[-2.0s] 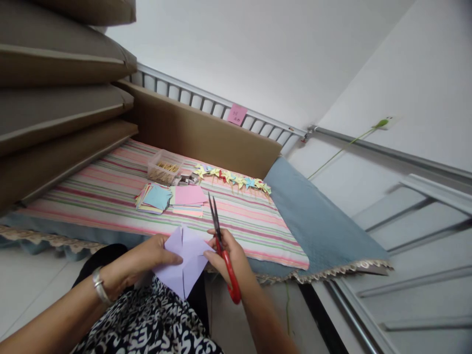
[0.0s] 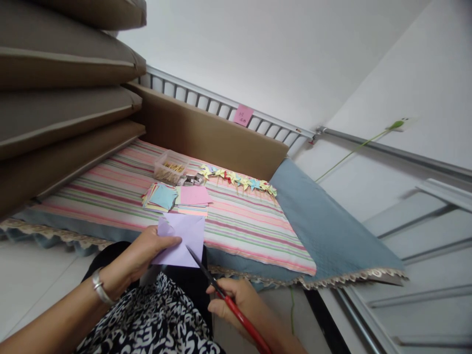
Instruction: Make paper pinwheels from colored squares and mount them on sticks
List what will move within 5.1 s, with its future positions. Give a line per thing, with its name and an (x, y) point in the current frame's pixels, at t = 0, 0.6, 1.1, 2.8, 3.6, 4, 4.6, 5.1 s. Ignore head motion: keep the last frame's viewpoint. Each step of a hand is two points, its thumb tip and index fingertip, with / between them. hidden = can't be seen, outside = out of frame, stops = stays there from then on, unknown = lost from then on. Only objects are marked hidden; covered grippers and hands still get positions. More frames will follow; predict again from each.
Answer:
lavender paper square: (181, 239) (182, 241) (161, 230) (170, 224) (198, 210) (180, 227) (178, 228) (180, 232)
red-handled scissors: (223, 294) (221, 296) (225, 260) (207, 207) stops
left hand: (186, 238)/(183, 237) (188, 241)/(184, 241) (164, 227)/(164, 230) (174, 227)/(177, 225) (160, 216)/(176, 223) (174, 222)/(181, 213) (175, 227)/(178, 217) (167, 221)/(169, 222)
right hand: (210, 305)/(208, 301) (208, 310)/(208, 304) (227, 264)/(219, 252) (194, 222)/(184, 210) (208, 218)/(201, 215) (196, 235)/(179, 239) (187, 234)/(185, 231) (191, 238)/(190, 234)

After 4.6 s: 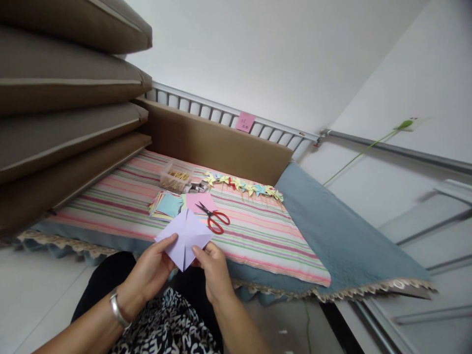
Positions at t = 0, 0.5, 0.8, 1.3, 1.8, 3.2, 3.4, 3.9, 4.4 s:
lavender paper square: (184, 238) (187, 243) (193, 255) (195, 266) (186, 243) (191, 247) (190, 248) (193, 261) (197, 250)
left hand: (182, 237)/(185, 227) (174, 231)/(176, 233) (177, 231)/(188, 240) (198, 259)/(201, 252) (191, 239)/(193, 233) (199, 248)/(200, 241) (197, 250)/(197, 243) (198, 261)/(198, 252) (199, 253)/(200, 250)
right hand: (194, 244)/(191, 241) (198, 249)/(196, 244) (204, 245)/(205, 245) (201, 244)/(194, 238) (201, 267)/(187, 257) (198, 255)/(197, 264) (202, 253)/(204, 246) (194, 260)/(194, 253) (198, 249)/(199, 246)

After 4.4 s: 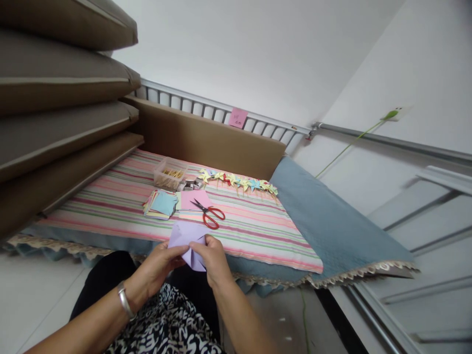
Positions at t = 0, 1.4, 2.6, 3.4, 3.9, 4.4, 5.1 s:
lavender paper square: (189, 244) (183, 247) (186, 261) (189, 258) (189, 245) (181, 244) (186, 250)
left hand: (190, 246)/(192, 244) (183, 249)/(184, 247) (185, 264)/(189, 261) (189, 259)/(189, 259) (190, 248)/(184, 250) (181, 244)/(173, 248) (186, 252)/(179, 255)
right hand: (190, 242)/(191, 240) (185, 250)/(189, 257) (193, 257)/(195, 230) (190, 260)/(189, 230) (191, 246)/(196, 226) (203, 248)/(202, 232) (189, 256)/(188, 262)

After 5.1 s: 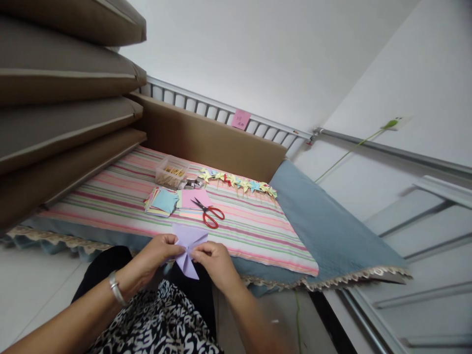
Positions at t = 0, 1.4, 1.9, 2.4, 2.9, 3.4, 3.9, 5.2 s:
left hand: (189, 248)/(181, 252) (186, 255)/(185, 257) (193, 251)/(192, 245) (196, 244)/(192, 248) (193, 244)/(189, 247) (185, 241)/(181, 245) (184, 244)/(179, 246) (190, 249)/(187, 250)
right hand: (190, 253)/(189, 259) (200, 253)/(199, 226) (198, 253)/(197, 225) (194, 244)/(200, 220) (190, 245)/(198, 221) (198, 243)/(202, 222) (201, 253)/(195, 254) (191, 248)/(191, 251)

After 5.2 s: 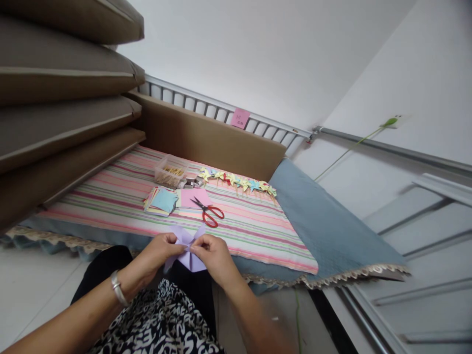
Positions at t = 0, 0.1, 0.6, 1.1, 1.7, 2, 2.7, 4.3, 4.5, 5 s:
lavender paper square: (189, 248) (189, 248) (188, 247) (188, 245) (202, 257) (212, 257) (223, 244) (205, 224) (195, 227) (180, 235)
left hand: (190, 248)/(186, 249) (190, 248)/(187, 249) (194, 246)/(188, 248) (191, 246)/(187, 246) (201, 257)/(200, 259) (210, 259)/(212, 261) (219, 242)/(218, 241) unknown
right hand: (190, 247)/(191, 250) (191, 246)/(191, 250) (192, 246)/(191, 249) (193, 242)/(193, 241) (208, 246)/(205, 230) (216, 255)/(214, 233) (226, 245)/(219, 227) (218, 224)/(217, 215) (209, 232)/(204, 227) (183, 236)/(185, 239)

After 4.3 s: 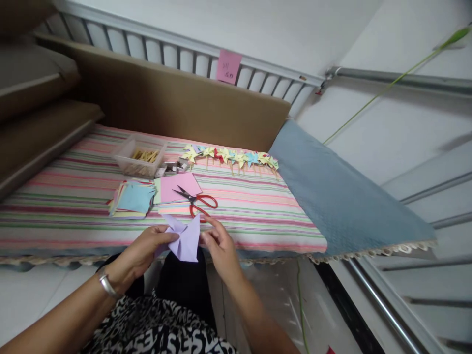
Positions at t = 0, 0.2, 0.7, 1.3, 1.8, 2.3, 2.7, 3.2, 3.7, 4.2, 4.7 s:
lavender paper square: (182, 237) (163, 251) (134, 274) (127, 285) (127, 289) (122, 286) (126, 278) (136, 294) (138, 300) (133, 291) (131, 291)
right hand: (202, 234)/(201, 219) (187, 254)/(178, 247) (142, 273)/(147, 277) (137, 279)/(146, 285) (139, 280)/(142, 285) (131, 283)/(135, 282) (139, 269)/(157, 240) (141, 268)/(146, 257) (141, 278)/(142, 277) (145, 285)/(145, 278) (144, 279)/(142, 284)

